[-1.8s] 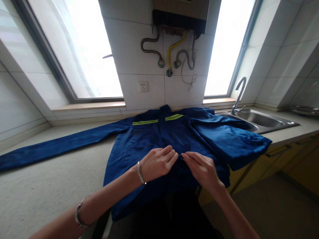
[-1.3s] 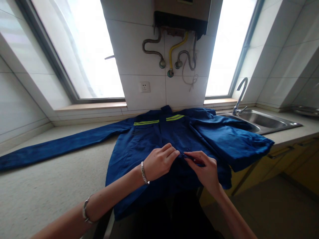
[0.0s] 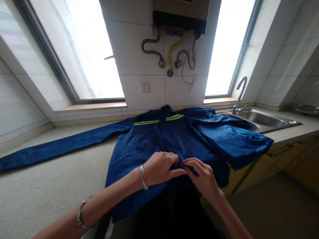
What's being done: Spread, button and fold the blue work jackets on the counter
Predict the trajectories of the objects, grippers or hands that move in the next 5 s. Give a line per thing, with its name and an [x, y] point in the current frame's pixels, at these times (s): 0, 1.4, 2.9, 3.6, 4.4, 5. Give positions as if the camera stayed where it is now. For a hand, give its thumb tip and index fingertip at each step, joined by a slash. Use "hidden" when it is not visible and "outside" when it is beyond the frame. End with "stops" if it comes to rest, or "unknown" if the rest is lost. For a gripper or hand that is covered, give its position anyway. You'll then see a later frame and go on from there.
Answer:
left hand: [185, 170]/[174, 167] [181, 171]/[174, 177] [180, 170]/[175, 175] [183, 168]/[180, 173] [183, 168]/[179, 174] [181, 172]/[178, 176]
right hand: [186, 167]/[184, 167] [179, 175]/[183, 191] [182, 175]/[177, 186] [183, 174]/[181, 184] stops

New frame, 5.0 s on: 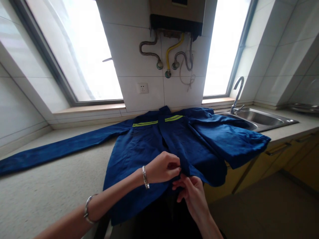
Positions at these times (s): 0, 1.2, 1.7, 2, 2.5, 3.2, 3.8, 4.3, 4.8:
left hand: [179, 171]/[176, 175] [183, 168]/[178, 172] [182, 172]/[176, 174] [187, 172]/[176, 176] [184, 171]/[175, 176] [180, 174]/[170, 175] [180, 177]/[176, 180] [182, 171]/[176, 175] [184, 166]/[177, 171]
right hand: [181, 175]/[178, 182] [180, 175]/[177, 184] [179, 172]/[183, 182] [180, 175]/[186, 187] [181, 175]/[181, 185] [184, 173]/[186, 183] [182, 176]/[185, 191] [182, 173]/[186, 188] [181, 172]/[179, 184]

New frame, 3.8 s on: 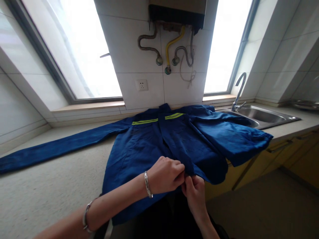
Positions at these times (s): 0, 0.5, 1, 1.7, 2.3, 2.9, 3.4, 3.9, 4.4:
left hand: [181, 176]/[176, 178] [182, 169]/[176, 174] [185, 164]/[177, 170] [182, 170]/[176, 174] [181, 169]/[174, 173] [179, 172]/[175, 176] [180, 174]/[175, 176] [182, 169]/[174, 173] [180, 165]/[177, 173]
right hand: [183, 174]/[186, 190] [183, 171]/[186, 186] [182, 171]/[180, 182] [183, 173]/[182, 182] [184, 171]/[184, 183] [183, 173]/[186, 187] [185, 173]/[188, 188] [185, 171]/[185, 185] [185, 170]/[183, 182]

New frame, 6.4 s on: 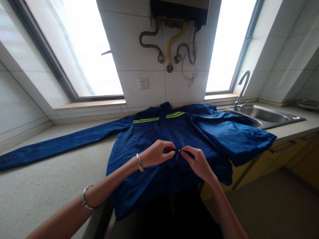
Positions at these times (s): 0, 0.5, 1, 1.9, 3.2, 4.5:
blue work jacket with yellow stripes: [168, 138] [168, 139] [168, 138] [167, 143] [168, 142] [169, 150]
left hand: [176, 154]/[176, 154] [174, 155]/[174, 158] [174, 152]/[175, 155] [182, 180]/[178, 179] [188, 163]/[180, 165] [175, 147]/[170, 149]
right hand: [182, 152]/[179, 154] [180, 153]/[178, 155] [180, 153]/[176, 156] [185, 168]/[185, 177] [181, 171]/[178, 175] [181, 183]/[174, 191]

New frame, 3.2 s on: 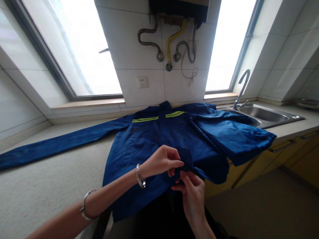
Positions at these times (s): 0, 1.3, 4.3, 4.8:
blue work jacket with yellow stripes: [167, 142] [168, 150] stops
left hand: [187, 164]/[179, 165] [174, 147]/[169, 149] [167, 120]/[161, 114] [157, 120]/[156, 122]
right hand: [181, 172]/[178, 175] [181, 183]/[173, 192] unknown

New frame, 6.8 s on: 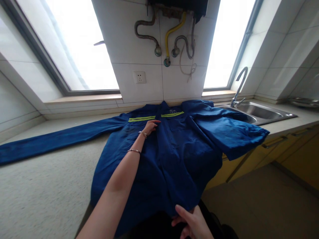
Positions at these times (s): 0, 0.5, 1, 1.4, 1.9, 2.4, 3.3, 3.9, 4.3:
left hand: [157, 126]/[161, 122] [157, 123]/[160, 121] [169, 128]/[171, 126] [179, 141]/[183, 140] [173, 131]/[177, 133] [173, 132]/[180, 132] [173, 134]/[179, 135] [175, 139]/[175, 139] [175, 139]/[177, 139]
right hand: [176, 204]/[177, 199] [180, 197]/[181, 210] [182, 166]/[178, 169] [178, 143]/[176, 143] [174, 137]/[174, 144] [176, 137]/[175, 146] [173, 136]/[173, 144] [180, 146]/[172, 146] [182, 140]/[179, 135]

